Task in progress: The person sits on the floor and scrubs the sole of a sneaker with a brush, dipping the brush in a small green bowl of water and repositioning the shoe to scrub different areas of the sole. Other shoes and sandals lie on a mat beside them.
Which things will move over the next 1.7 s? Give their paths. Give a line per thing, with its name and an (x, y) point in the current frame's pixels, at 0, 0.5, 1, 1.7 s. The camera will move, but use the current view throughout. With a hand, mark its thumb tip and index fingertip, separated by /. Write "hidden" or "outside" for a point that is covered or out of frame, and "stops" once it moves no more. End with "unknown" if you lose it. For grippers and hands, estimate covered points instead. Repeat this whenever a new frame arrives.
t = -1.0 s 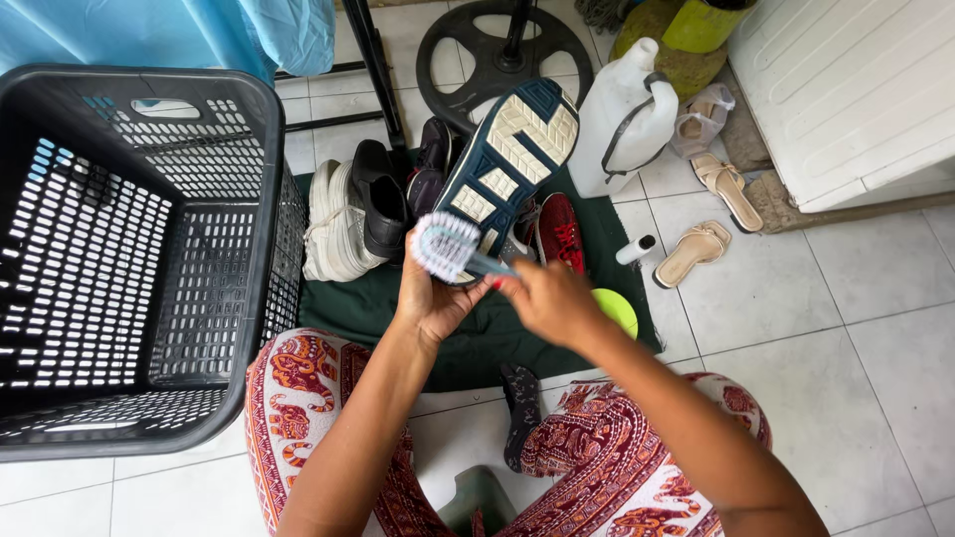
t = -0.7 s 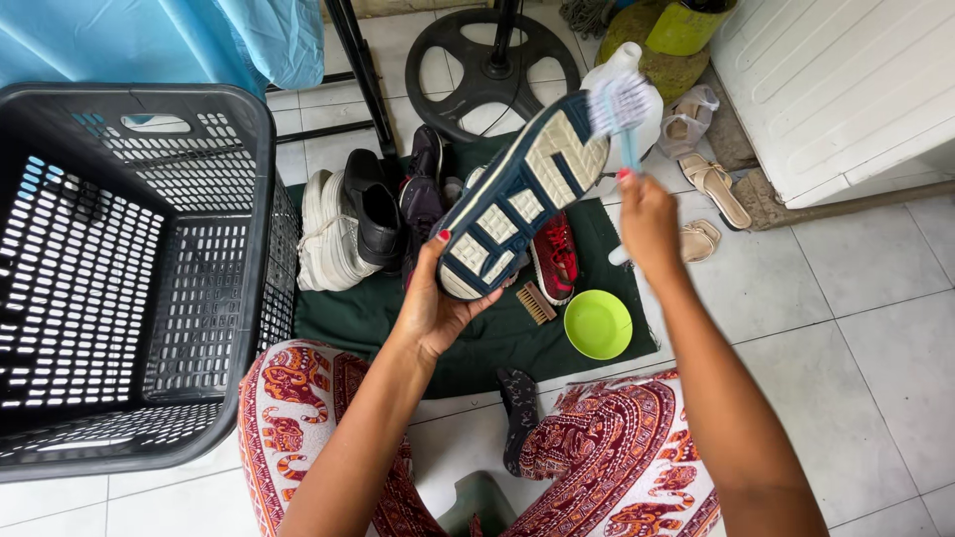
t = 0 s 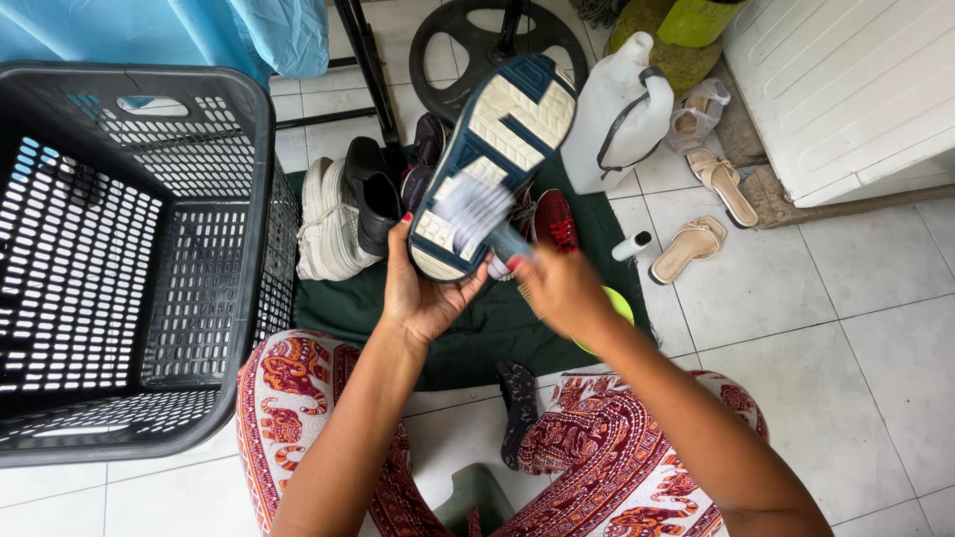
blue-handled scrub brush with white bristles: (486, 225) (521, 192) (517, 191) (494, 209)
right hand: (518, 263)/(531, 265) (545, 243)/(555, 258) (538, 241)/(547, 252) (529, 241)/(546, 245)

